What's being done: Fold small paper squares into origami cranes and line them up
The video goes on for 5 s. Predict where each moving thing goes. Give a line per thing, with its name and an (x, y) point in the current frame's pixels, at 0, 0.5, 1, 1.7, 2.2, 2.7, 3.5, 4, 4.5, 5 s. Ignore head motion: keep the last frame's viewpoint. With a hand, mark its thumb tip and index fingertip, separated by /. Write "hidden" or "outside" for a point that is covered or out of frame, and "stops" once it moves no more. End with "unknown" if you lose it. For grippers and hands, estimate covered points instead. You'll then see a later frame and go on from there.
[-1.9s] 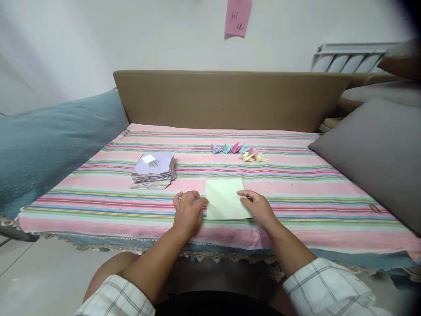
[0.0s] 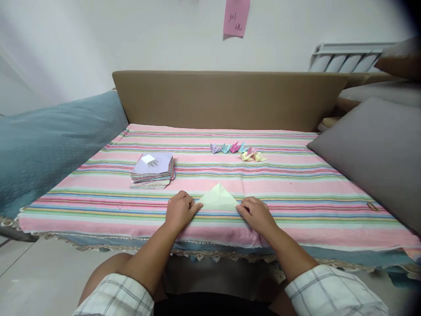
light green origami paper: (219, 200) (219, 198) (217, 199) (218, 200) (217, 201) (219, 200) (219, 204) (219, 211) (220, 207) (229, 189)
left hand: (200, 203)/(192, 208) (218, 221)/(221, 207) (222, 229)/(223, 211) (213, 226)/(211, 208) (195, 212)/(191, 213) (203, 209)/(199, 194) (199, 214)/(205, 211) (200, 215)/(207, 208) (197, 208)/(203, 207) (204, 195)/(200, 198)
right hand: (239, 206)/(241, 213) (238, 204)/(244, 211) (224, 223)/(218, 208) (234, 229)/(231, 207) (244, 218)/(241, 201) (240, 209)/(239, 200) (246, 212)/(237, 212) (244, 222)/(233, 213) (241, 216)/(234, 211) (253, 196)/(250, 192)

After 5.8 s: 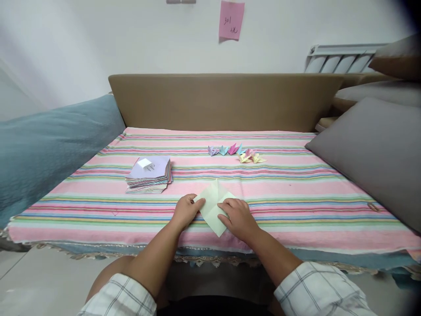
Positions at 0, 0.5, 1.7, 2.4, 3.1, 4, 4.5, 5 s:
light green origami paper: (216, 205) (217, 208) (224, 212) (227, 206) (225, 209) (220, 209) (219, 210) (223, 206)
left hand: (205, 199)/(201, 205) (212, 214)/(208, 214) (210, 217)/(212, 215) (223, 228)/(219, 206) (214, 216)/(219, 209) (216, 217)/(215, 208) (211, 210)/(215, 204) (212, 210)/(210, 212)
right hand: (220, 215)/(217, 205) (220, 215)/(217, 204) (233, 199)/(234, 185) (237, 195)/(238, 191) (229, 203)/(227, 206) (219, 214)/(220, 211) (219, 216)/(217, 209) (221, 223)/(219, 224)

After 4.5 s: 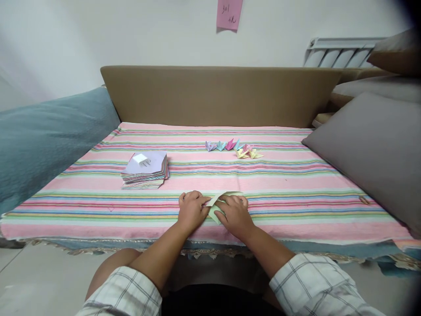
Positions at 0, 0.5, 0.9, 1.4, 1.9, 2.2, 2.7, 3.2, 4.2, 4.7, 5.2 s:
left hand: (208, 205)/(211, 200) (209, 205)/(207, 207) (209, 204)/(207, 208) (209, 205)/(206, 208) (209, 205)/(204, 209) (209, 205)/(205, 209) (209, 205)/(207, 207) (209, 205)/(212, 197) (210, 212)/(218, 200) (209, 214)/(219, 201) (211, 209)/(214, 202)
right hand: (216, 211)/(214, 204) (217, 217)/(216, 219) (249, 185)/(245, 183) (239, 183)/(228, 182) (239, 183)/(230, 180) (237, 186)/(229, 180) (234, 190)/(226, 184) (231, 193)/(224, 186) (228, 203)/(222, 199) (228, 206)/(220, 202) (229, 209)/(227, 210)

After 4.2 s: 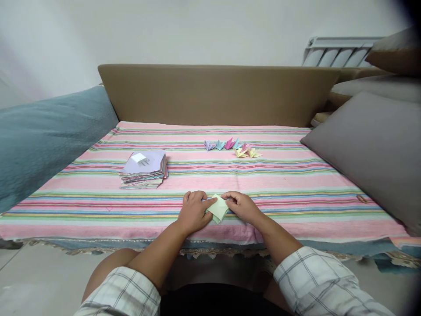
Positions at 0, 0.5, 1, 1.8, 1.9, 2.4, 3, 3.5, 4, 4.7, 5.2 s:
left hand: (209, 211)/(217, 199) (208, 214)/(218, 200) (210, 208)/(213, 202) (208, 209)/(211, 202) (207, 210)/(209, 205) (206, 210)/(204, 212) (206, 208)/(205, 208) (204, 210)/(217, 201) (206, 206)/(207, 206) (208, 205)/(211, 196) (214, 208)/(212, 196)
right hand: (227, 202)/(221, 198) (227, 205)/(219, 202) (228, 208)/(226, 209) (227, 208)/(222, 203) (228, 208)/(223, 204) (223, 211)/(212, 208) (218, 211)/(213, 197) (219, 217)/(216, 199) (228, 208)/(225, 208) (222, 204)/(219, 197) (224, 201)/(223, 196)

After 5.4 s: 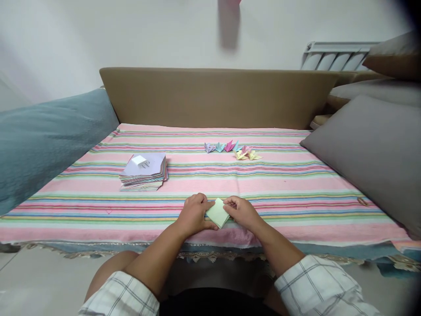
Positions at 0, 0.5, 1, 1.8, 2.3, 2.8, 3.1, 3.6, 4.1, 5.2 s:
left hand: (218, 231)/(217, 202) (218, 229)/(217, 204) (212, 216)/(217, 204) (215, 209)/(216, 204) (213, 211)/(215, 204) (212, 205)/(211, 207) (215, 202)/(210, 207) (218, 200)/(210, 206) (218, 200)/(209, 206) (214, 197)/(218, 200)
right hand: (225, 206)/(223, 204) (235, 218)/(223, 211) (228, 220)/(223, 209) (225, 211)/(222, 208) (225, 210)/(220, 204) (225, 205)/(221, 203) (225, 203)/(224, 207) (225, 199)/(226, 209) (232, 203)/(229, 203) (226, 202)/(229, 205)

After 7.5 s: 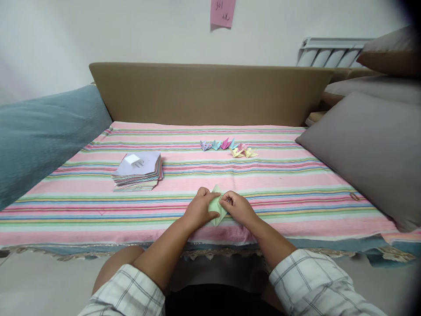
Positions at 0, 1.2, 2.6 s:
right hand: (222, 202)/(223, 203) (222, 213)/(224, 205) (219, 212)/(223, 205)

